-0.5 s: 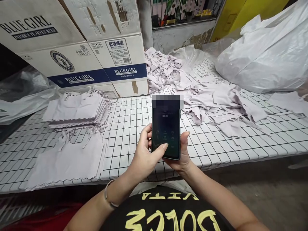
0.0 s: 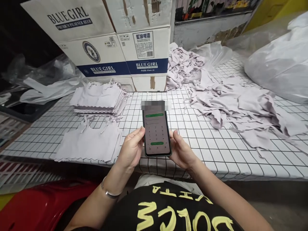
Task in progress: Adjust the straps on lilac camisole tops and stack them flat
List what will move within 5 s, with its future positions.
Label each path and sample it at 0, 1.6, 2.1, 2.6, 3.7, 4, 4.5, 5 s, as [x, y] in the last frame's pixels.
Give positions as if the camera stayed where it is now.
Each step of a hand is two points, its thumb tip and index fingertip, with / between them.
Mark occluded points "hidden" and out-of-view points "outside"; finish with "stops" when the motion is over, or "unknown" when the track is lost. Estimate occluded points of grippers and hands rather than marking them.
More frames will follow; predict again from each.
lilac camisole top: hidden hidden hidden hidden [225, 82] [219, 74] [172, 99] [170, 113]

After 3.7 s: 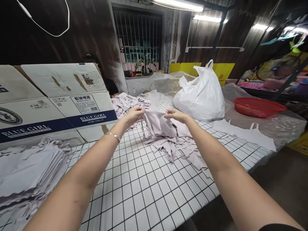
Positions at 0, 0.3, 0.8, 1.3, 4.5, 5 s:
lilac camisole top: [158, 124] [147, 124] [119, 151] [125, 161] [131, 183] [120, 158]
left hand: [147, 111]/[142, 112] [122, 101]/[122, 101] [93, 143]/[97, 139] [122, 175]/[118, 173] [76, 191]/[94, 180] [51, 189]/[56, 186]
right hand: [163, 118]/[167, 117] [172, 119]/[174, 118] [153, 114]/[158, 112] [140, 174]/[140, 166] [183, 140]/[180, 144] [168, 147]/[174, 144]

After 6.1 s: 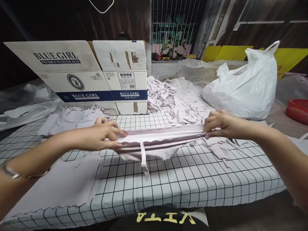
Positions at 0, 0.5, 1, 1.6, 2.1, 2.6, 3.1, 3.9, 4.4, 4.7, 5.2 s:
lilac camisole top: [161, 141] [157, 147] [156, 159] [146, 162] [147, 146] [149, 108] [155, 155] [154, 170] [155, 167] [152, 167] [152, 173]
left hand: [120, 140]/[115, 147] [122, 146]/[120, 141] [126, 153]/[139, 141] [126, 158]/[138, 141] [114, 141]/[120, 138] [117, 94]/[115, 95] [125, 164]/[121, 174] [141, 142]/[138, 144] [154, 175]/[155, 162] [132, 131]/[144, 139] [145, 136]/[146, 137]
right hand: [204, 135]/[205, 137] [194, 153]/[191, 157] [179, 165]/[185, 167] [135, 154]/[136, 155] [162, 145]/[166, 142] [172, 98]/[178, 95] [190, 152]/[188, 157] [146, 138]/[151, 141] [134, 123]/[136, 122] [139, 131]/[139, 132] [148, 162]/[146, 160]

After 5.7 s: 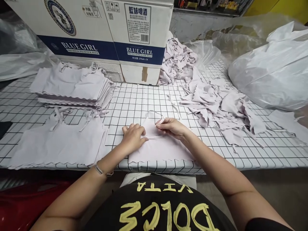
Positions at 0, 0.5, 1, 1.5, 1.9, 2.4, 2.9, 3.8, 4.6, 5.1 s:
lilac camisole top: [159, 147] [158, 147] [159, 148] [158, 149] [158, 149] [158, 149] [159, 145] [161, 148] [164, 144] [173, 148]
left hand: [147, 138]/[144, 136] [147, 137]/[146, 138] [148, 137]/[143, 141] [148, 138]/[146, 142] [148, 138]/[146, 140] [147, 137]/[146, 140] [146, 138]/[142, 128] [189, 118]/[186, 117] [194, 82]/[185, 71] [205, 105]/[221, 81]
right hand: [157, 127]/[158, 126] [150, 129]/[151, 127] [145, 133]/[147, 133] [148, 135]/[149, 136] [147, 136]/[149, 135] [150, 137]/[151, 137] [143, 109]/[145, 103] [173, 152]/[171, 138] [178, 153]/[173, 140] [212, 106]/[207, 110]

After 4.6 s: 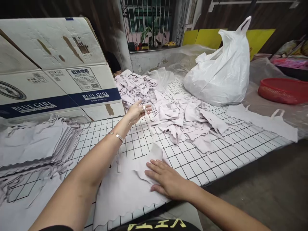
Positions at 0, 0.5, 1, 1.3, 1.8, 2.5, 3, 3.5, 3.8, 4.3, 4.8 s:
lilac camisole top: [132, 185] [130, 199] [137, 192] [135, 192] [134, 193] [133, 192] [134, 193] [134, 193] [136, 182] [139, 186] [31, 226]
left hand: [148, 109]/[140, 100] [155, 131]/[160, 108] [146, 165]/[142, 165] [145, 173]/[143, 172] [146, 169]/[146, 170] [145, 169]/[145, 171] [144, 170]/[143, 174] [149, 170]/[147, 173] [132, 175]/[128, 164] [112, 194]/[106, 202] outside/[8, 197]
right hand: [150, 189]/[145, 173] [156, 133]/[158, 136] [153, 148]/[157, 145] [146, 157]/[149, 154] [141, 165]/[145, 162] [140, 167]/[144, 166] [146, 166]/[148, 168] [141, 162]/[146, 160] [149, 149]/[156, 146] [176, 176]/[183, 179] [126, 155]/[129, 146]

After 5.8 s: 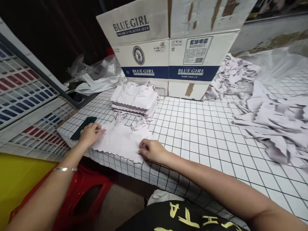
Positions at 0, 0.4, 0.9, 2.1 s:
lilac camisole top: [121, 139] [122, 139] [158, 129] [158, 129]
lilac camisole top: hidden hidden [277, 124] [256, 136]
left hand: [108, 131]/[104, 130] [136, 144]/[132, 132] [198, 130]/[195, 120] [247, 128]/[247, 120]
right hand: [139, 149]/[140, 145] [141, 111]/[138, 107] [254, 120]/[257, 117] [271, 126]/[276, 128]

